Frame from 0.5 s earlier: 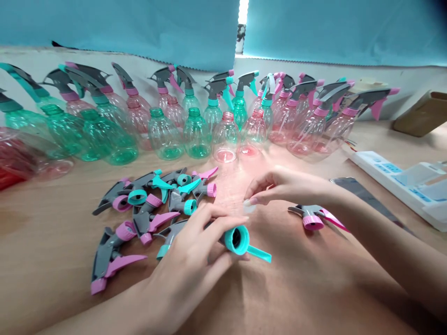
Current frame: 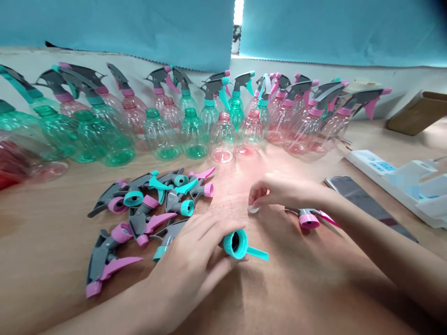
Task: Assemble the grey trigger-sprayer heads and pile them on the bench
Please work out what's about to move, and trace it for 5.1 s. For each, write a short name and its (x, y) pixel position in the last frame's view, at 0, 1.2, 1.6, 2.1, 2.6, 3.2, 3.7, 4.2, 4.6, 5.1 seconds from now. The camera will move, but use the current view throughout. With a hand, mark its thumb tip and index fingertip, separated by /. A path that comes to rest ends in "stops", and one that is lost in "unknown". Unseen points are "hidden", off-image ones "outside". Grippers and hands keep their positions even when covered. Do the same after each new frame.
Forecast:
grey and teal trigger-sprayer head: (230, 243) (225, 235) (226, 235) (224, 235) (225, 236) (226, 235) (227, 236) (225, 243) (119, 225) (77, 251)
small white gasket: (254, 209) (232, 234) (233, 234) (230, 233) (230, 232) (230, 232) (232, 234) hidden hidden hidden
left hand: (230, 248)/(247, 233) (231, 241)/(235, 233) (231, 242)/(238, 233) (230, 241)/(236, 235) (230, 242)/(237, 237) (231, 240)/(239, 230) (236, 242)/(241, 234) (241, 251)/(241, 244) (126, 211)/(126, 191) (94, 203)/(111, 190)
right hand: (252, 211)/(253, 209) (244, 228)/(244, 238) (254, 235)/(228, 210) (255, 232)/(225, 192) (252, 239)/(220, 197) (248, 234)/(224, 198) (248, 242)/(230, 203) (243, 249)/(231, 240) (241, 232)/(236, 216) (221, 244)/(216, 224)

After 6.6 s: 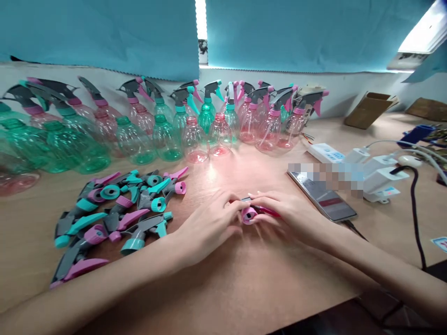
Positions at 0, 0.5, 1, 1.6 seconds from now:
grey and pink trigger-sprayer head: (251, 210) (214, 233) (203, 211) (192, 191)
left hand: (242, 225)/(254, 211) (221, 221)/(226, 211) unknown
right hand: (254, 221)/(245, 210) (219, 202)/(219, 226) (223, 203)/(226, 198) (210, 186)/(218, 184)

